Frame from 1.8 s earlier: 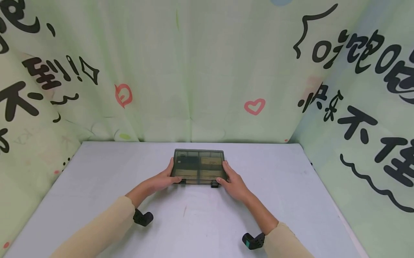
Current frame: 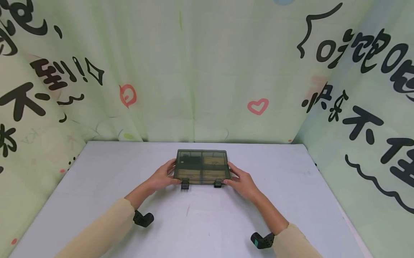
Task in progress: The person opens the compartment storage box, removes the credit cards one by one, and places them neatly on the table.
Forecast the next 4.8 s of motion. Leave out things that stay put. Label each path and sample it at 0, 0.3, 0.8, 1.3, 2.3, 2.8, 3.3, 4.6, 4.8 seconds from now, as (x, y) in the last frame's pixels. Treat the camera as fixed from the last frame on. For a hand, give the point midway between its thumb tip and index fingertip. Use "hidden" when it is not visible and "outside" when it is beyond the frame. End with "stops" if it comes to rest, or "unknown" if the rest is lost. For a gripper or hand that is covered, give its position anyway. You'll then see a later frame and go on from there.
translucent gray compartment storage box: (202, 166) (202, 166) (202, 165) (202, 163) (203, 156) stops
right hand: (231, 170) (231, 169) (232, 162) (235, 152) (232, 143) (230, 144) (230, 146) (224, 158) (223, 158)

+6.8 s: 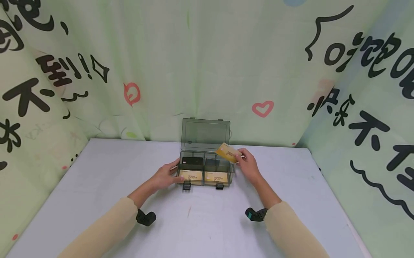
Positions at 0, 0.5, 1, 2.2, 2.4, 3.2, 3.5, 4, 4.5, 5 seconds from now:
gold credit card: (228, 153) (238, 157) (243, 164) (240, 168) (240, 168) (245, 169) stops
right hand: (240, 153) (250, 155) (255, 160) (251, 164) (251, 165) (241, 166) (235, 166) (229, 172) stops

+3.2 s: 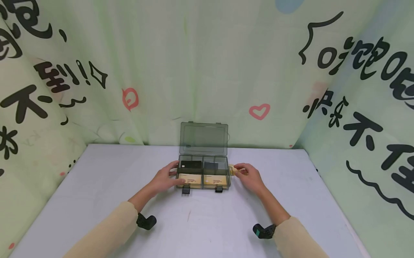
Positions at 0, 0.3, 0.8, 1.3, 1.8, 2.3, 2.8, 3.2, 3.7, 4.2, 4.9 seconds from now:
gold credit card: (215, 180) (215, 180) (215, 180) (215, 180) (215, 179) (215, 179) (215, 179) (216, 178) (217, 179) (222, 168) (236, 169)
right hand: (240, 168) (234, 169) (228, 174) (226, 176) (225, 176) (226, 176) (225, 177) (227, 175) (229, 177) (235, 169) (248, 168)

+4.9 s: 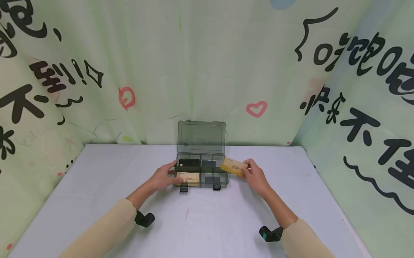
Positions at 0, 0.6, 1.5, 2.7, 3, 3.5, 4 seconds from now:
gold credit card: (234, 167) (242, 172) (240, 180) stops
right hand: (246, 166) (255, 168) (251, 175) (244, 171) (239, 168) (230, 163) (222, 162)

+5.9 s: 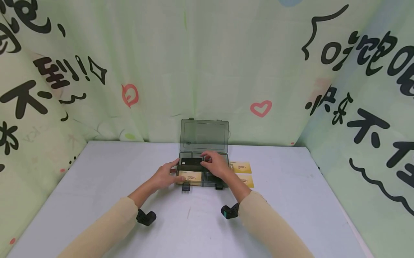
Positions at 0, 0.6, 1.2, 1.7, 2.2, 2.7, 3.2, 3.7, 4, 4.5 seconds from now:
black credit card: (191, 162) (191, 162) (191, 161) (191, 161) (191, 160) (192, 159) (194, 153) (209, 151) (216, 151) (227, 154)
right hand: (206, 158) (205, 159) (204, 158) (204, 160) (206, 159) (205, 159) (210, 154) (222, 152) (229, 151) (241, 153)

